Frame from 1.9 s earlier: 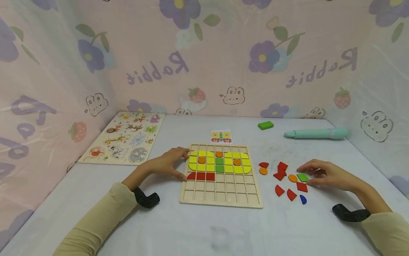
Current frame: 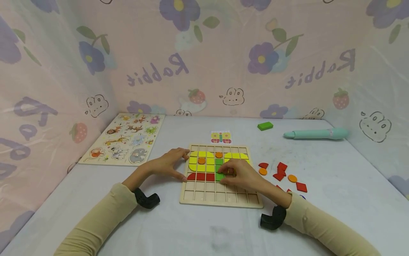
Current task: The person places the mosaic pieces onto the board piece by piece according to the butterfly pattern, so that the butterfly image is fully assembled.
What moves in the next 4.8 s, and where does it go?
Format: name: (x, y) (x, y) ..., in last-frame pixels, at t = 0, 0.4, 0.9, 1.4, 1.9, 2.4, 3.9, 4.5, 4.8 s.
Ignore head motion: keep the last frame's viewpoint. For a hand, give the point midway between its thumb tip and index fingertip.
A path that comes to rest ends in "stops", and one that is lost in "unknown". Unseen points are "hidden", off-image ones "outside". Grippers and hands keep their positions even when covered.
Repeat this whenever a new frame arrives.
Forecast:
red square tile: (301, 187) (301, 187) (301, 187) (301, 187) (301, 186) (262, 167) (230, 178) stops
right hand: (221, 179) (222, 179) (268, 168) (304, 184) (304, 187) (265, 170) (255, 165) (286, 167) (285, 168)

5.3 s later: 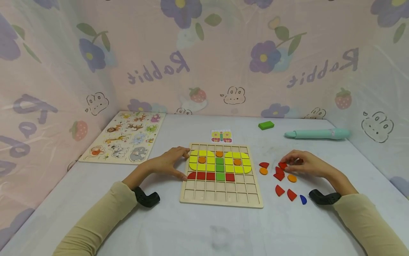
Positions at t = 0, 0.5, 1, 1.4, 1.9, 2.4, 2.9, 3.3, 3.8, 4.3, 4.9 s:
red square tile: (282, 166) (266, 163) (242, 176) stops
red quarter-circle tile: (264, 165) (264, 165) hidden hidden hidden (264, 165) (267, 163) (267, 164) (269, 164) (268, 165) (255, 171)
right hand: (287, 167) (270, 166) (243, 178) (242, 180) (259, 163) (267, 167) (267, 164) (269, 166) (271, 166) (270, 168) (258, 173)

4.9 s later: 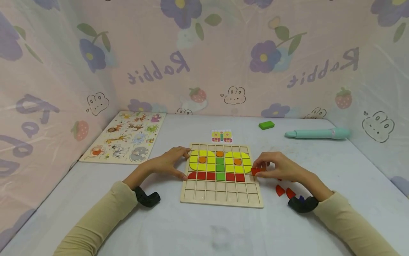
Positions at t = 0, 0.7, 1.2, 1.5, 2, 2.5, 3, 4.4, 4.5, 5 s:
red quarter-circle tile: (256, 171) (250, 178) stops
red quarter-circle tile: (290, 193) (290, 193) (290, 193) (290, 193) (290, 193) (290, 193) (290, 193) (281, 182) (270, 183) (253, 188)
right hand: (258, 173) (252, 182) (253, 181) (253, 179) (252, 180) (260, 176) (300, 184) (284, 185) (274, 185) (254, 188)

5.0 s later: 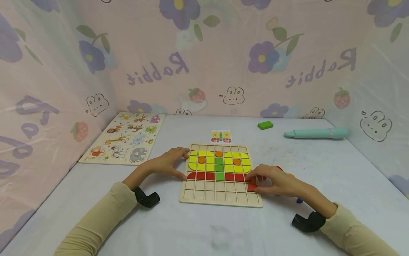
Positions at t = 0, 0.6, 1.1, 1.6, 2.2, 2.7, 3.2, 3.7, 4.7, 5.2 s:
orange round tile: (290, 177) (290, 177) (290, 177) (290, 177) (269, 175) (243, 185) stops
right hand: (253, 187) (254, 188) (281, 170) (294, 178) (272, 176) (245, 187) (242, 188) (253, 178) (281, 173) (284, 171)

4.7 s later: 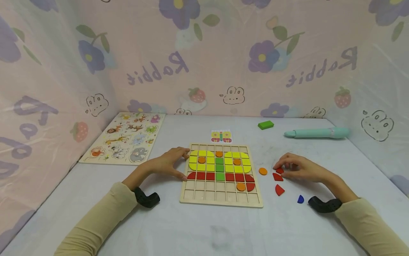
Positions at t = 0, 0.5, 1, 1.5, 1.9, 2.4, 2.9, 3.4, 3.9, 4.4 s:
red quarter-circle tile: (280, 171) (283, 169) (283, 169) (258, 172) (232, 181) (232, 185) stops
right hand: (282, 173) (285, 172) (285, 172) (258, 176) (232, 186) (233, 186) (234, 188) (248, 179) (298, 192) (305, 200)

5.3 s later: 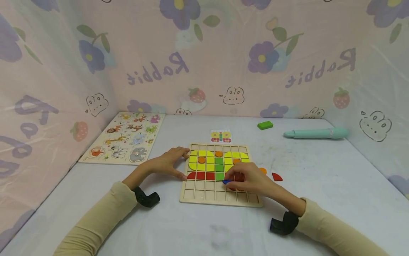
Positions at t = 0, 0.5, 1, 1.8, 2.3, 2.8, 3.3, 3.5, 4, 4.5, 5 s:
red quarter-circle tile: (277, 177) (277, 177) (277, 177) (277, 177) (278, 178) (277, 176) (262, 174) (241, 178) (214, 182) (209, 184) (209, 184)
right hand: (229, 184) (220, 186) (221, 185) (273, 175) (280, 181) (278, 179) (263, 176) (243, 180) (213, 186) (209, 186) (209, 186)

